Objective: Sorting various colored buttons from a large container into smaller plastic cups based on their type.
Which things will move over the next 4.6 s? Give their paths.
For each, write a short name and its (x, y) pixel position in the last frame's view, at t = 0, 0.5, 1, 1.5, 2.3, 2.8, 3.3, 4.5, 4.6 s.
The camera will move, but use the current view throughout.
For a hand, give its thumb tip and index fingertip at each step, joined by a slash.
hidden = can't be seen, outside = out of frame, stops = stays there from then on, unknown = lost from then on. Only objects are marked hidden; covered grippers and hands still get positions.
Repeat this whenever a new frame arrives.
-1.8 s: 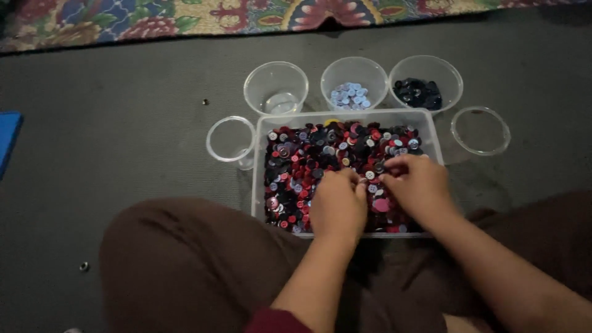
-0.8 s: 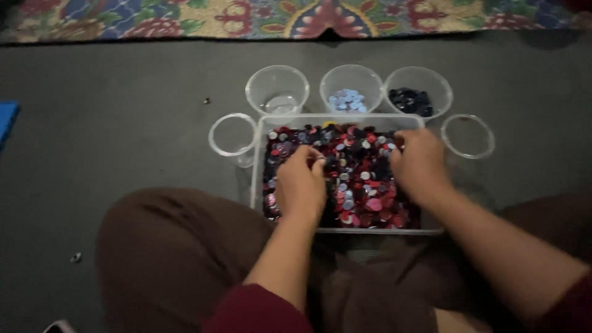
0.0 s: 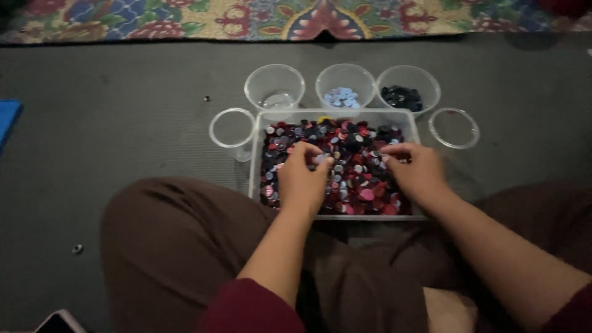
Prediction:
small light blue button: (385, 157) (375, 128) hidden hidden hidden hidden hidden hidden hidden
small light blue button: hidden hidden hidden hidden hidden hidden (351, 162) (335, 159) (336, 159)
left hand: (328, 163)/(320, 159) (322, 164)/(328, 170) (325, 165)/(324, 162) (335, 114)/(335, 112) (332, 165)/(333, 162) (350, 167)/(351, 164) (347, 167)/(344, 166) (333, 166)/(333, 169) (333, 164)/(333, 168)
right hand: (389, 161)/(385, 152) (386, 124)/(380, 128) (373, 158)/(372, 157) (374, 166)/(372, 156) (373, 164)/(373, 156) (383, 172)/(376, 168) (381, 162)/(378, 156) (374, 175)/(375, 167) (375, 174)/(377, 169)

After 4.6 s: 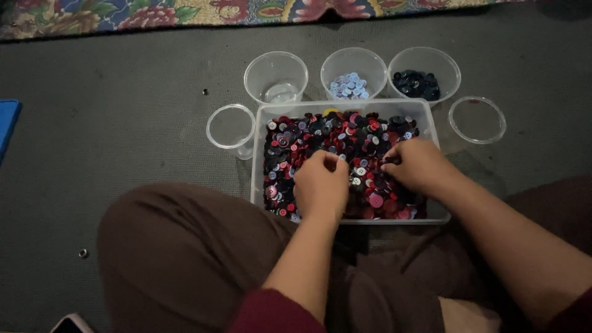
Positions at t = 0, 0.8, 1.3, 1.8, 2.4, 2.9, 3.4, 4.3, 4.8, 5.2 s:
small light blue button: (343, 158) (381, 159) (384, 47) hidden hidden hidden hidden hidden hidden hidden
small light blue button: hidden hidden hidden hidden (388, 154) (378, 147) hidden hidden hidden hidden
left hand: (339, 164)/(340, 167) (375, 163)/(373, 160) (331, 159)/(324, 153) (361, 170)/(362, 166) (339, 153)/(340, 157) (374, 148)/(368, 147) (329, 169)/(331, 165) (311, 140)/(293, 134) (330, 135)/(328, 129) (351, 158)/(355, 151)
right hand: (387, 170)/(389, 164) (377, 172)/(385, 161) (393, 66)/(395, 50) (388, 167)/(387, 159) (388, 159)/(394, 156) (381, 155)/(381, 146) (385, 91)/(384, 83) (364, 152)/(368, 124) (383, 185)/(353, 166) (393, 177)/(390, 163)

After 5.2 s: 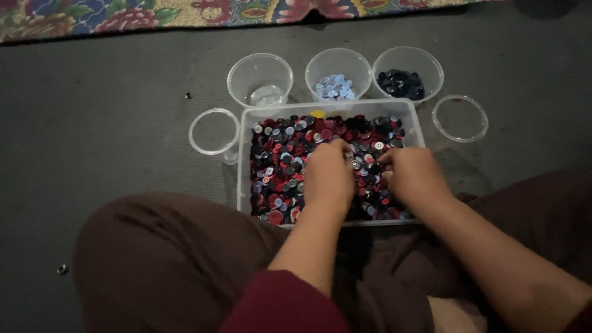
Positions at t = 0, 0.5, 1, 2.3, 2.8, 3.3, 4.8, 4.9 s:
left hand: (344, 161)/(348, 154) (321, 166)/(319, 160) (313, 168)/(306, 166) (330, 93)/(329, 94) (312, 157)/(325, 152) (318, 162)/(313, 157) (330, 185)/(330, 178) (326, 180)/(328, 174)
right hand: (386, 179)/(383, 165) (379, 143)/(375, 130) (378, 141)/(372, 134) (356, 167)/(354, 159) (341, 167)/(342, 164) (346, 96)/(357, 80) (362, 186)/(361, 179) (369, 184)/(366, 176)

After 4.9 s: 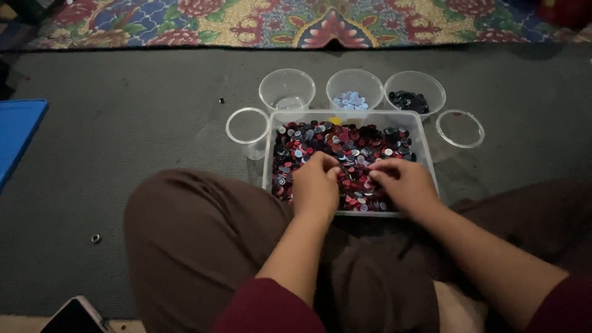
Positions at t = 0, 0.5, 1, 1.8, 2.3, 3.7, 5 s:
small light blue button: hidden hidden hidden (306, 148) (314, 142) (312, 160) hidden
small light blue button: hidden hidden hidden (343, 157) (362, 91) hidden hidden
left hand: (334, 171)/(335, 167) (303, 166)/(313, 162) (299, 161)/(293, 150) (304, 151)/(303, 154) (312, 150)/(312, 149) (308, 165)/(306, 164) (324, 155)/(323, 157)
right hand: (371, 180)/(368, 174) (379, 175)/(370, 171) (351, 162)/(348, 158) (347, 163)/(351, 161) (374, 100)/(372, 101) (322, 164)/(319, 160) (352, 158)/(350, 154)

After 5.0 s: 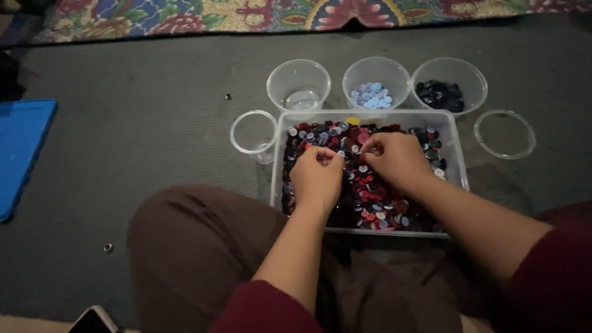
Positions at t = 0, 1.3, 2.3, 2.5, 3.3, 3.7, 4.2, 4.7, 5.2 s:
left hand: (336, 159)/(335, 161) (318, 149)/(317, 146) (332, 152)/(330, 151) (332, 153)/(330, 152) (356, 140)/(359, 147) (328, 135)/(323, 132) (345, 159)/(345, 154) (356, 168)/(353, 162) (374, 178)/(370, 166)
right hand: (369, 159)/(366, 153) (382, 162)/(384, 155) (403, 154)/(402, 154) (401, 156)/(399, 155) (391, 93)/(393, 82) (377, 169)/(389, 149) (392, 169)/(380, 160) (406, 147)/(405, 145) (395, 91)/(390, 92)

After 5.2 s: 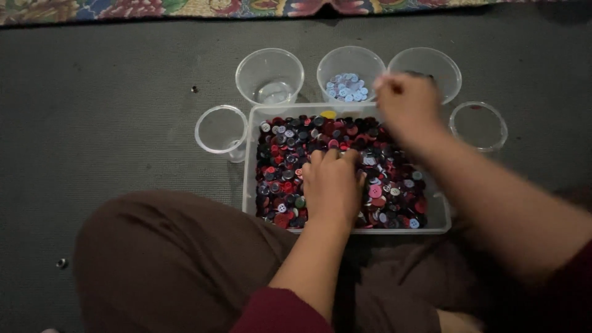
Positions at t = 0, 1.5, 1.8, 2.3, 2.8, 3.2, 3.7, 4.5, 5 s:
left hand: (359, 177)/(356, 165) (368, 153)/(370, 156) (379, 148)/(376, 152) (356, 162)/(361, 158) (349, 165)/(344, 156) (344, 168)/(341, 165) (339, 167)/(338, 170) (332, 140)/(333, 149) (343, 130)/(337, 125)
right hand: (381, 87)/(375, 88) (409, 165)/(405, 167) (399, 151)/(397, 152) (403, 143)/(404, 145) (383, 166)/(378, 163) (382, 153)/(381, 145) (385, 163)/(388, 157) (385, 152)/(383, 147) (381, 87)/(384, 73)

